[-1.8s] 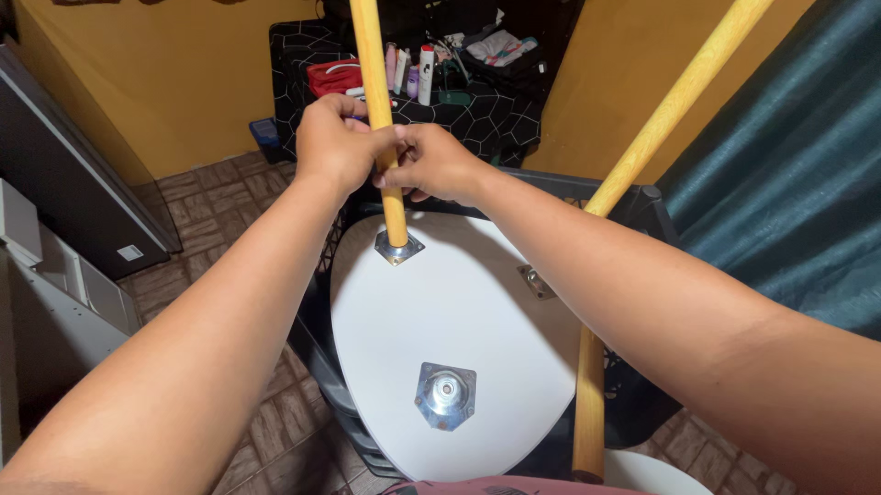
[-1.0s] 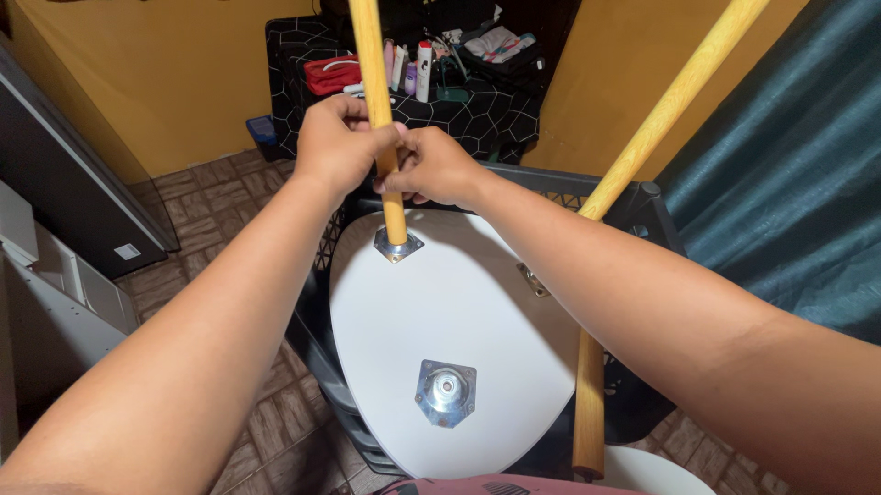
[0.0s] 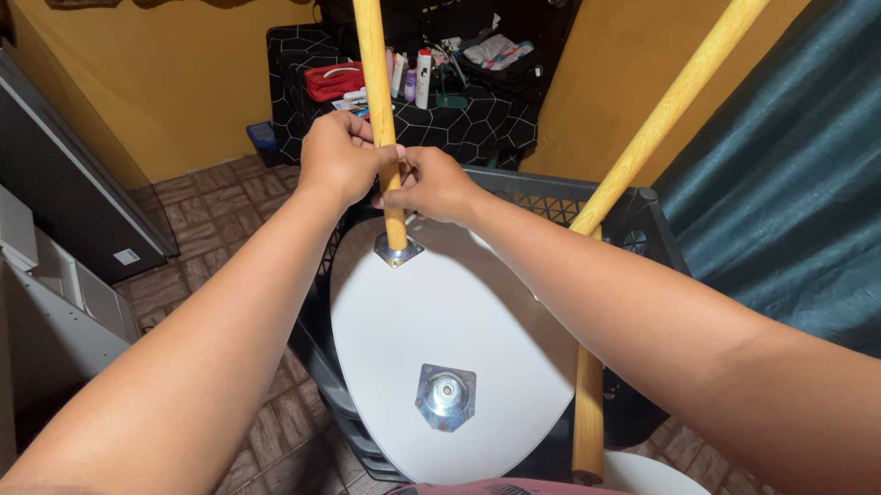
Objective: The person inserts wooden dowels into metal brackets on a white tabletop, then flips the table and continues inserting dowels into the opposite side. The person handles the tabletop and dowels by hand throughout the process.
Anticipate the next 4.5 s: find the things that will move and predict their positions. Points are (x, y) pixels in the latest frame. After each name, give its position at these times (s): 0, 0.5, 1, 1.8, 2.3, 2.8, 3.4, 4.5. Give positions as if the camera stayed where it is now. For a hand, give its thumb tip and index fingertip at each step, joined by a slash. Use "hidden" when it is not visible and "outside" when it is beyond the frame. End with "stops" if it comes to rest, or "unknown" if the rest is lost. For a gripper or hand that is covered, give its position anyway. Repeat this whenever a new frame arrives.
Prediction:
wooden dowel leg: (381, 113) (384, 118) (387, 127) (459, 181) stops
wooden dowel leg: (589, 382) (589, 382) (589, 382) (595, 338) (751, 297) hidden (593, 397) (629, 398)
left hand: (393, 155)/(372, 145) (397, 158)/(376, 152) (399, 161)/(381, 154) (381, 230)/(369, 219) (389, 231)/(351, 205) (477, 308)/(474, 266) (501, 344)/(488, 299) (515, 333)/(498, 276)
right hand: (384, 204)/(386, 182) (384, 201)/(387, 187) (392, 210)/(404, 200) (552, 322)/(576, 319) (675, 256)/(698, 212) (468, 325)/(464, 272) (483, 375)/(459, 334) (488, 373)/(472, 348)

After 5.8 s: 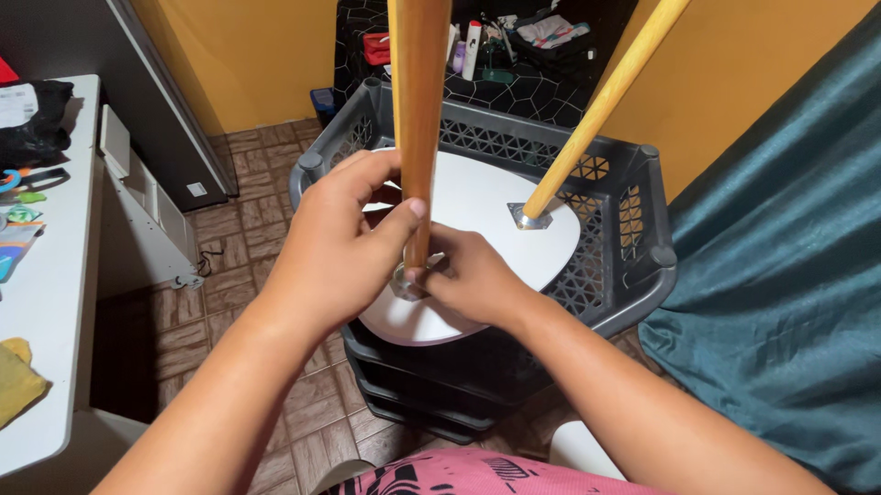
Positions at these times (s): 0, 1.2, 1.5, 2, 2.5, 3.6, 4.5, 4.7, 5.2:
wooden dowel leg: (417, 135) (404, 133) (431, 137) (420, 125) (436, 123) (452, 125) (430, 124) (433, 124) (418, 132)
left hand: (423, 205)/(421, 161) (432, 202)/(414, 146) (437, 213)/(414, 191) (424, 223)/(420, 179) (445, 219)/(426, 165) (409, 210)/(390, 167) (409, 211)/(415, 180) stops
right hand: (407, 279)/(402, 251) (400, 287)/(403, 262) (405, 293)/(405, 263) (413, 287)/(402, 253) (407, 276)/(410, 247) (388, 276)/(408, 256) (401, 275)/(408, 258) stops

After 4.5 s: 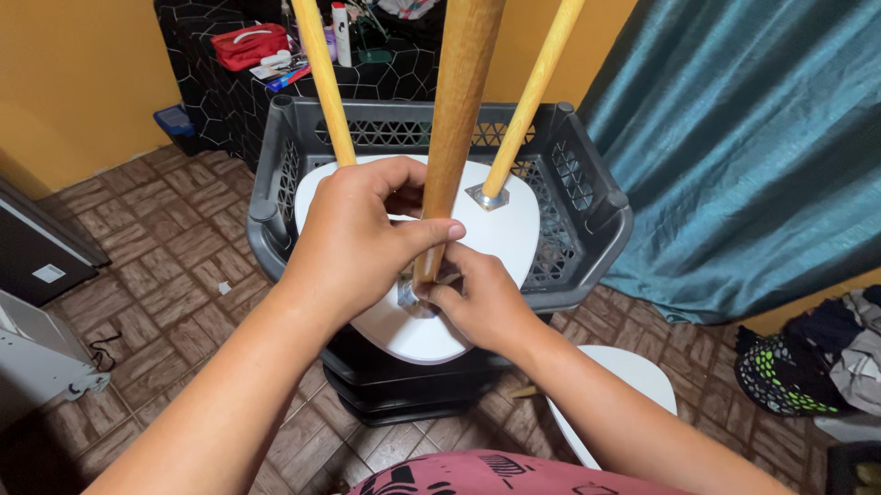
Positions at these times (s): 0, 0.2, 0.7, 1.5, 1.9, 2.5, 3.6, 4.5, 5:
wooden dowel leg: (450, 138) (454, 137) (442, 149) (439, 167) (439, 167) (439, 167) (401, 160) stops
left hand: (455, 231)/(449, 198) (459, 234)/(454, 199) (459, 235)/(450, 199) (371, 209)/(382, 207) (430, 364)/(420, 351) (510, 193)/(529, 174) (417, 179)/(424, 130) (430, 191)/(390, 147) (429, 203)/(387, 170)
right hand: (426, 291)/(425, 272) (428, 294)/(428, 273) (426, 293)/(426, 270) (495, 260)/(487, 262) (579, 299)/(587, 251) (525, 148)/(494, 136) (374, 248)/(396, 202) (382, 276)/(378, 207) (387, 286)/(373, 207)

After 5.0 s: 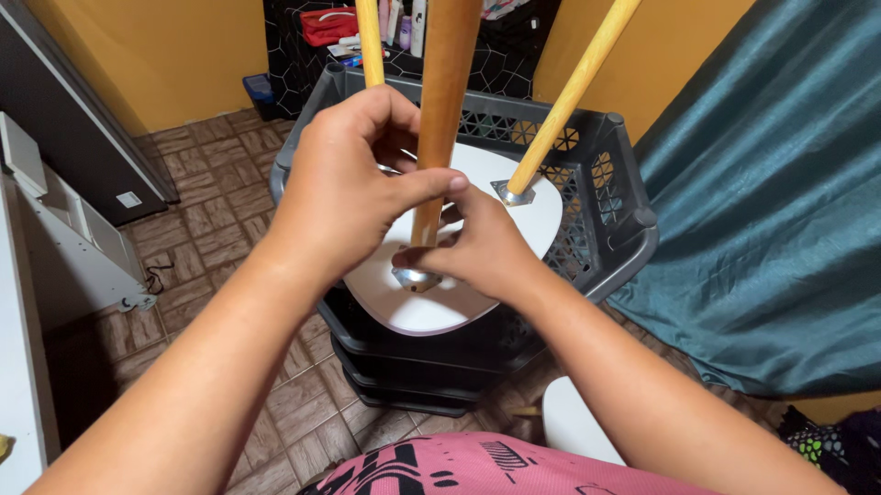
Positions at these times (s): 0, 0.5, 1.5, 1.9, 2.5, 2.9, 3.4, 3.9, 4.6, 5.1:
wooden dowel leg: (438, 135) (440, 131) (443, 132) (437, 136) (434, 136) (434, 135) (440, 134) (434, 136) (431, 138) (417, 138)
left hand: (459, 176)/(426, 139) (455, 177)/(441, 133) (450, 192)/(446, 147) (461, 188)/(434, 145) (446, 183)/(442, 137) (454, 191)/(411, 160) (454, 191)/(420, 144) (451, 185)/(417, 146) (444, 178)/(437, 121) (433, 179)/(422, 124)
right hand: (410, 256)/(412, 181) (418, 255)/(418, 216) (428, 248)/(417, 214) (429, 254)/(416, 216) (424, 254)/(426, 231) (415, 270)/(424, 217) (421, 264)/(423, 224) (422, 262)/(423, 219) (420, 252)/(425, 233) (421, 252)/(418, 226)

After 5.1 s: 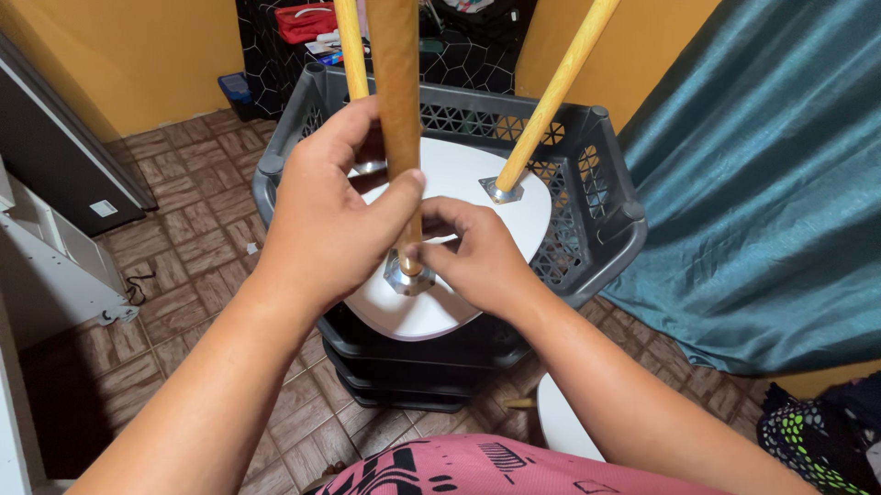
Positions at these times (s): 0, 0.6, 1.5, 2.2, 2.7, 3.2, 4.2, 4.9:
wooden dowel leg: (555, 94) (555, 94) (555, 94) (555, 94) (555, 94) (566, 36) (593, 32) (588, 28)
wooden dowel leg: (402, 135) (478, 180) (563, 229) (543, 234) stops
left hand: (419, 177)/(407, 121) (452, 168)/(415, 118) (490, 237)/(490, 222) (445, 261)/(447, 248) (465, 192)/(464, 167) (505, 158)/(503, 137) (496, 185)/(484, 150) (492, 177)/(471, 162)
right hand: (409, 251)/(406, 224) (414, 255)/(411, 223) (555, 308)/(568, 281) (525, 279)/(555, 255) (550, 148)/(563, 164) (512, 93)/(530, 95) (521, 92)/(522, 54) (507, 94)/(515, 77)

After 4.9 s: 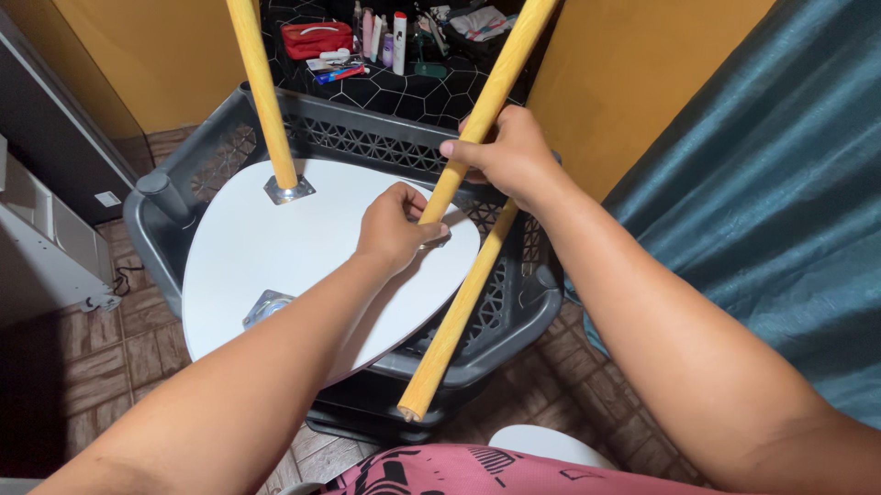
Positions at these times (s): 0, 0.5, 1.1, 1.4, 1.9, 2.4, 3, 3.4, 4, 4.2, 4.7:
wooden dowel leg: (264, 94) (264, 94) (264, 94) (264, 94) (264, 94) (264, 94) (264, 94) (264, 94) (264, 94) (264, 94) (293, 97)
wooden dowel leg: (483, 115) (477, 113) (470, 118) (466, 128) (458, 141) (445, 146) (466, 144) (500, 296) (500, 322) (496, 321) (510, 345)
left hand: (442, 232)/(422, 212) (444, 237)/(428, 210) (442, 225)/(438, 205) (446, 234)/(430, 207) (438, 232)/(439, 215) (409, 244)/(416, 211) (424, 232)/(434, 203) (483, 359)/(469, 375) (434, 336)/(445, 316) (313, 183)/(316, 183) (314, 111)/(317, 99)
right hand: (451, 150)/(467, 128) (451, 145)/(466, 103) (455, 133)/(461, 107) (446, 133)/(465, 104) (445, 144)/(457, 104) (409, 167)/(440, 116) (427, 179)/(461, 121) (488, 288)/(520, 248) (485, 300)/(508, 292) (472, 281)/(495, 259) (288, 162)/(314, 156)

